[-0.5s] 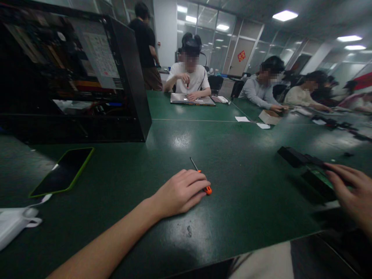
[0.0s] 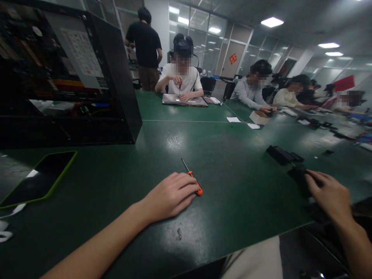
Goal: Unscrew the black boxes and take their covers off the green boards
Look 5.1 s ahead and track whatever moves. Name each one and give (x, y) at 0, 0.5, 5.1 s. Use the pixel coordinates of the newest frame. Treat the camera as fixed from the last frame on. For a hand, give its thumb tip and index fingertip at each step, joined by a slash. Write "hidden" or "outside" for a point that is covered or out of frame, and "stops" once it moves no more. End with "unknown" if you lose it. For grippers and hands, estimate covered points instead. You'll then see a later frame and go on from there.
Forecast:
right hand: (307, 176)/(306, 172) (304, 177)/(304, 173) (196, 183)/(193, 184)

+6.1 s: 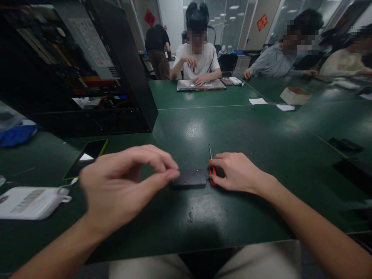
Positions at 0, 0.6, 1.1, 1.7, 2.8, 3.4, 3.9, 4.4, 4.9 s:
orange and black screwdriver: (212, 169) (215, 154) (218, 147) (205, 147) (205, 142) (197, 152) (196, 152) (194, 156) (225, 163)
black box with green board: (191, 183) (193, 181) (195, 179) (197, 176) (196, 177) stops
flat black box cover: (191, 177) (193, 177) (196, 175) (198, 173) (197, 173) stops
left hand: (166, 172)/(160, 174) (202, 185)/(201, 172) (205, 184)/(205, 168) (208, 181)/(206, 167) (196, 181)/(198, 167) (197, 181)/(198, 169) (197, 181)/(198, 168) (196, 181)/(198, 168) (195, 182)/(199, 165)
right hand: (211, 175)/(212, 171) (219, 160)/(213, 155) (222, 140)/(220, 126) (199, 150)/(200, 151) (204, 144)/(195, 138) (197, 153)/(184, 151) (195, 153)/(184, 150) (198, 162)/(185, 159) (231, 166)/(221, 165)

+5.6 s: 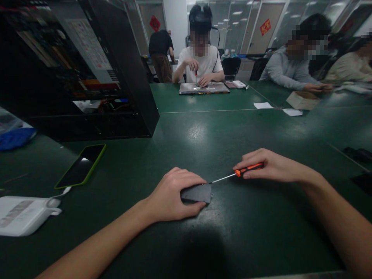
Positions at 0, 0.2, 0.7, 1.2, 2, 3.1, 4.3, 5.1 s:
orange and black screwdriver: (239, 172) (240, 177) (241, 175) (236, 177) (229, 191) (231, 200) (242, 178) (213, 174)
black box with green board: (196, 197) (196, 197) (198, 200) (200, 212) (202, 215) (202, 196) (204, 191) (205, 190)
flat black box cover: (196, 192) (196, 193) (198, 196) (202, 207) (202, 210) (201, 190) (190, 158) (188, 170)
left hand: (204, 204)/(209, 186) (202, 204)/(209, 185) (206, 210)/(209, 190) (210, 233)/(213, 201) (212, 233)/(213, 205) (198, 205)/(203, 183) (182, 160)/(186, 169) (184, 168)/(185, 167)
right hand: (244, 179)/(232, 173) (244, 184)/(233, 179) (245, 181)/(234, 177) (243, 181)/(231, 178) (235, 199)/(224, 195) (237, 206)/(225, 194) (245, 186)/(238, 176) (209, 200)/(203, 177)

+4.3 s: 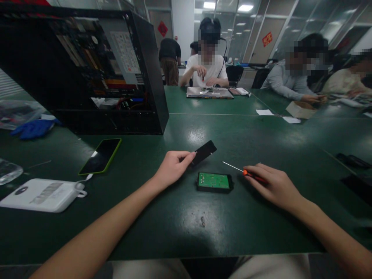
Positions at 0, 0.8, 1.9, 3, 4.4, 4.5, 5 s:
orange and black screwdriver: (246, 173) (223, 167) (223, 167) (192, 197) (191, 194) (193, 194) (202, 173)
black box with green board: (214, 182) (216, 181) (326, 159) stops
flat black box cover: (203, 153) (197, 165) (215, 177) (331, 154) (336, 156) stops
black box with screwed cover: hidden hidden hidden hidden (365, 193) outside (297, 171)
left hand: (196, 154)/(197, 164) (194, 163)/(194, 162) (202, 172)/(207, 169) (203, 182)/(192, 189) (200, 182)/(186, 191) (201, 181)/(188, 191) (206, 166)/(202, 178)
right hand: (249, 180)/(243, 171) (219, 189)/(214, 169) (214, 157)/(201, 173) (328, 153)/(329, 153) (361, 180)/outside (366, 198)/outside (306, 184)/(312, 178)

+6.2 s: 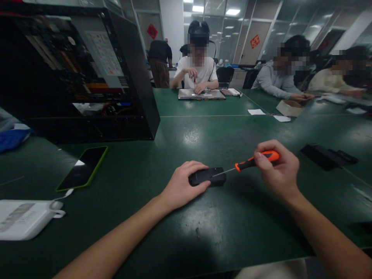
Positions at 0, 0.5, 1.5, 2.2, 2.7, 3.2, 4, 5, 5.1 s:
orange and black screwdriver: (245, 164) (240, 165) (222, 163) (216, 162) (229, 146) (224, 149) (231, 153) (250, 171) (250, 172)
left hand: (209, 183)/(211, 170) (205, 183)/(210, 171) (205, 184)/(209, 170) (202, 187)/(207, 173) (219, 184)/(216, 172) (219, 184)/(216, 172) (217, 186)/(214, 173) (216, 190)/(216, 176) (216, 190)/(216, 176)
right hand: (253, 153)/(256, 157) (245, 155)/(248, 157) (223, 153)/(227, 154) (213, 165)/(207, 165) (224, 134)/(222, 134) (220, 142)/(212, 138) (229, 157)/(228, 155) (252, 175)/(242, 173) (251, 175)/(242, 174)

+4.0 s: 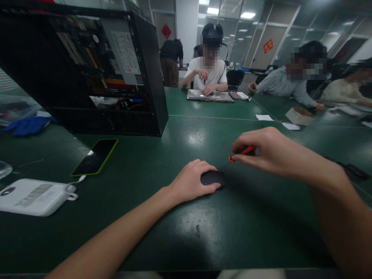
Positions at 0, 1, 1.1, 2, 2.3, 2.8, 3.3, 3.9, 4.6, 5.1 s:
orange and black screwdriver: (237, 155) (254, 175) (254, 176) (243, 194) (231, 197) (233, 191) (228, 190) (249, 186) (232, 196) (228, 195)
left hand: (220, 187)/(218, 174) (219, 191)/(219, 177) (218, 191)/(219, 177) (218, 190)/(218, 177) (219, 190)/(217, 176) (215, 186)/(214, 171) (214, 184)/(214, 171) (206, 186)/(208, 173) (201, 190)/(204, 177) (202, 189)/(205, 175)
right hand: (235, 160)/(234, 157) (256, 179)/(246, 176) (255, 179)/(245, 177) (245, 200)/(234, 190) (238, 205)/(227, 193) (234, 196)/(225, 184) (227, 194)/(221, 184) (249, 193)/(246, 185) (236, 204)/(229, 197) (233, 201)/(226, 197)

